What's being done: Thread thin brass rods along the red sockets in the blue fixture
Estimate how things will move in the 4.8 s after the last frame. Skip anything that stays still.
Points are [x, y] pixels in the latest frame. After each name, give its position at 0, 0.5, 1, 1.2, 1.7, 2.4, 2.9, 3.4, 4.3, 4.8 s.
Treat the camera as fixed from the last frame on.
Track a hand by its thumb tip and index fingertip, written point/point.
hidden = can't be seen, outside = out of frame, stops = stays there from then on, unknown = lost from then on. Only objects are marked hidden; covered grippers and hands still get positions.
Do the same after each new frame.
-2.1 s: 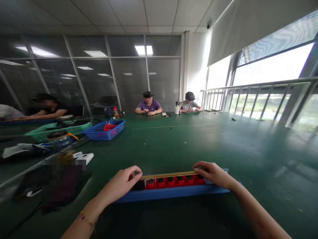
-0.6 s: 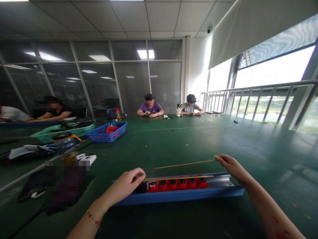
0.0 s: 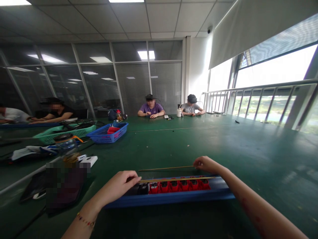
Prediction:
thin brass rod: [167, 168] [166, 168] [166, 169] [166, 169] [166, 169] [166, 169] [166, 169] [166, 169] [169, 159] [172, 175]
thin brass rod: [174, 178] [172, 176] [167, 169] [166, 171] [168, 170] [166, 171] [166, 171] [166, 171] [169, 160] [172, 175]
thin brass rod: [174, 179] [174, 179] [174, 179] [174, 179] [174, 179] [175, 179] [168, 169] [167, 173] [169, 161] [171, 177]
left hand: [141, 176]/[137, 185] [140, 176]/[139, 179] [137, 167]/[135, 170] [142, 173]/[140, 175] [148, 171]/[146, 173] [137, 182]/[141, 180] [129, 167]/[131, 165] [142, 173]/[141, 175] [144, 163]/[146, 165] [142, 172]/[144, 171]
right hand: [197, 168]/[194, 167] [197, 167]/[193, 167] [196, 157]/[193, 160] [192, 170]/[190, 165] [196, 168]/[191, 169] [196, 167]/[192, 168] [196, 167]/[192, 168] [193, 173]/[191, 169] [196, 161]/[192, 163] [201, 177]/[197, 173]

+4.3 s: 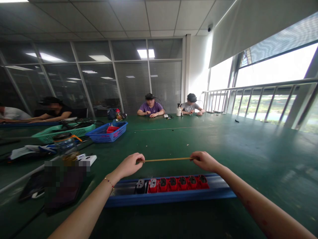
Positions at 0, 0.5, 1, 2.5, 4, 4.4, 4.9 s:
thin brass rod: [168, 159] [171, 174] [172, 177] [172, 178] [174, 174] [191, 164] [166, 168]
thin brass rod: [168, 159] [171, 175] [172, 179] [172, 181] [174, 178] [176, 179] [170, 179]
thin brass rod: [168, 160] [171, 176] [171, 181] [172, 181] [174, 180] [176, 180] [172, 181]
left hand: [143, 163]/[145, 164] [140, 171]/[143, 170] [142, 177]/[142, 178] [142, 179]/[142, 181] [141, 177]/[141, 179] [141, 177]/[142, 178] [136, 178]/[135, 184]
right hand: [195, 160]/[191, 162] [200, 176]/[196, 172] [200, 176]/[202, 176] [201, 174]/[208, 182] [206, 167]/[211, 175] [222, 155]/[224, 165] [197, 168]/[194, 168]

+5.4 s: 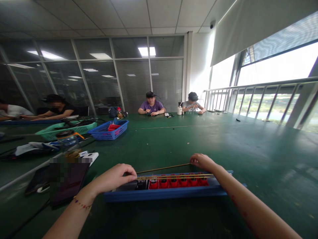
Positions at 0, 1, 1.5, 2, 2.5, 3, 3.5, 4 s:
thin brass rod: [171, 176] [166, 168] [166, 168] [165, 168] [165, 168] [165, 168] [167, 168] [168, 168]
thin brass rod: [173, 178] [173, 178] [173, 178] [173, 178] [168, 170] stops
left hand: [136, 177]/[137, 181] [138, 166]/[136, 169] [143, 167]/[142, 168] [143, 179]/[143, 180] [131, 165]/[133, 167] [139, 171]/[138, 172] [142, 168]/[144, 168] [139, 168]/[143, 168]

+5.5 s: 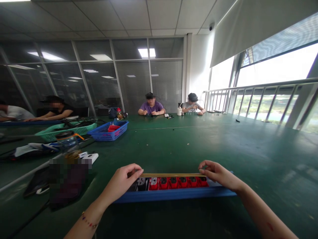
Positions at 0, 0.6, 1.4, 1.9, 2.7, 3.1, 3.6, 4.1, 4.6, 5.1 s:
thin brass rod: [171, 174] [173, 175] [173, 175] [184, 158] [166, 167] stops
thin brass rod: [171, 175] [172, 178] [173, 178] [176, 179] [172, 178] [171, 179] [167, 170] [166, 168] stops
left hand: [142, 171]/[143, 173] [144, 177]/[144, 178] [143, 178]/[143, 177] [143, 178]/[143, 173] [139, 180]/[137, 182] [136, 179]/[135, 183] [127, 165]/[130, 165] [140, 169]/[140, 170] [144, 169]/[143, 174] [136, 178]/[138, 179]
right hand: [202, 171]/[199, 170] [202, 175]/[199, 174] [203, 176]/[210, 184] [219, 153]/[219, 161] [195, 165]/[194, 166] [192, 164]/[192, 165] [193, 164]/[192, 165] [190, 168]/[189, 166] [192, 166]/[190, 166] [192, 165]/[190, 166]

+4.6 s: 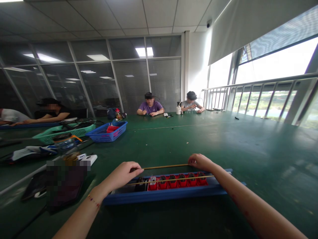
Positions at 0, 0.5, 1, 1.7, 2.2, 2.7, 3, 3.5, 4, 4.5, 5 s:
thin brass rod: [164, 166] [164, 166] [164, 166] [165, 166] [167, 164] [167, 167] [170, 171] [171, 174] [171, 175] [172, 175] [178, 167]
thin brass rod: [164, 167] [164, 167] [164, 167] [165, 167] [167, 164] [167, 168] [171, 173] [172, 176] [172, 177] [173, 177] [175, 177]
thin brass rod: [170, 180] [170, 177] [158, 162] [165, 168] [167, 165] [168, 169] [171, 175] [172, 177] [172, 178] [173, 178] [175, 179]
left hand: [143, 170]/[143, 174] [134, 179]/[137, 180] [121, 163]/[122, 161] [141, 169]/[144, 170] [141, 166]/[144, 167] [144, 171]/[146, 165] [144, 171]/[144, 171] [144, 174]/[143, 176] [143, 175]/[143, 179] [144, 175]/[144, 178] [143, 175]/[143, 174]
right hand: [191, 164]/[189, 165] [192, 164]/[189, 165] [191, 159]/[188, 159] [194, 165]/[188, 165] [194, 164]/[191, 164] [202, 167]/[197, 166] [200, 171]/[198, 170] [198, 170]/[199, 170] [200, 173]/[199, 174] [202, 171]/[207, 177] [212, 155]/[215, 164]

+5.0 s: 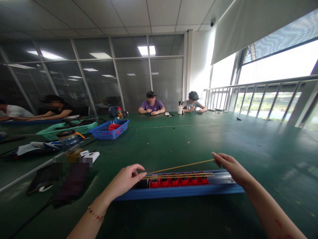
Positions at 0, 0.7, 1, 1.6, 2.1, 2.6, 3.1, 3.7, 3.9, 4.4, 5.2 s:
thin brass rod: [181, 166] [168, 165] [165, 165] [165, 164] [165, 164] [165, 164] [165, 164] [165, 164] [166, 164] [167, 165] [170, 163]
thin brass rod: [177, 175] [173, 175] [172, 174] [169, 168] [167, 166] [165, 167] [165, 167] [165, 167] [166, 166] [167, 165] [170, 164]
thin brass rod: [177, 177] [172, 177] [172, 177] [172, 177] [172, 177] [172, 177] [171, 172] [165, 169] [166, 167] [167, 167] [170, 169]
left hand: [146, 173]/[145, 172] [139, 175]/[138, 181] [138, 176]/[137, 180] [137, 164]/[135, 166] [145, 168]/[144, 168] [144, 175]/[144, 176] [132, 171]/[135, 171] [136, 169]/[135, 171] [142, 168]/[142, 168] [138, 166]/[143, 167] [144, 165]/[146, 162]
right hand: [214, 155]/[216, 164] [196, 164]/[199, 165] [194, 164]/[193, 165] [196, 164]/[191, 164] [192, 166]/[189, 164] [195, 163]/[190, 165] [194, 163]/[191, 165] [191, 167]/[190, 163] [193, 165]/[190, 165] [196, 166]/[191, 165] [202, 165]/[193, 164]

